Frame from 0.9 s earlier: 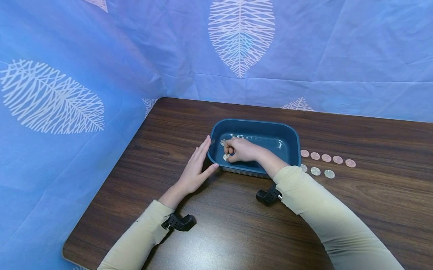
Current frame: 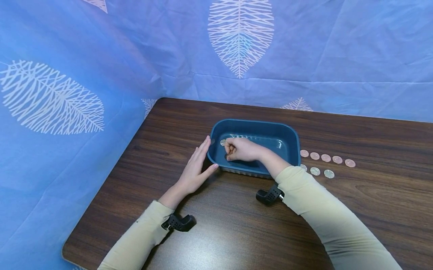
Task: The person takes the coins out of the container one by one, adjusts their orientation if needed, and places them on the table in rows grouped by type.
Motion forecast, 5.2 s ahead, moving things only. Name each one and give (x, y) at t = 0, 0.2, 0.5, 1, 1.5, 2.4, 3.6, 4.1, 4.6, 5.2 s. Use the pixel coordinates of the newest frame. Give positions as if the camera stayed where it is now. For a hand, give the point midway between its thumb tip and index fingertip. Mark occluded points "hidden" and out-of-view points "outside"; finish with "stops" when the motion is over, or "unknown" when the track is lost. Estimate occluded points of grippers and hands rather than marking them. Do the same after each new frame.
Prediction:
gold coin: (227, 157) (229, 155) (232, 148) (255, 143) (284, 150) (335, 169) (341, 177) stops
right hand: (232, 157) (230, 155) (233, 149) (257, 144) (285, 151) (336, 166) (339, 177) stops

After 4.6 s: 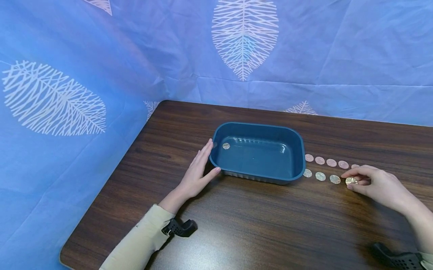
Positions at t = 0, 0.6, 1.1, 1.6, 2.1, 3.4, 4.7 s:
gold coin: (226, 146) (226, 146) (226, 146) (226, 146) (226, 146) (228, 151) (236, 157)
right hand: (348, 180) (347, 180) (359, 152) (319, 130) (248, 130) (231, 154) (240, 160)

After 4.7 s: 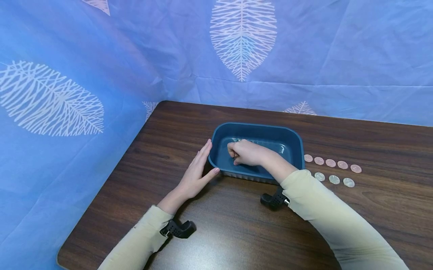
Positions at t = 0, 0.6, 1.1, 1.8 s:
gold coin: (234, 157) (259, 154) (311, 155) (363, 184)
right hand: (238, 161) (262, 154) (316, 154) (367, 181)

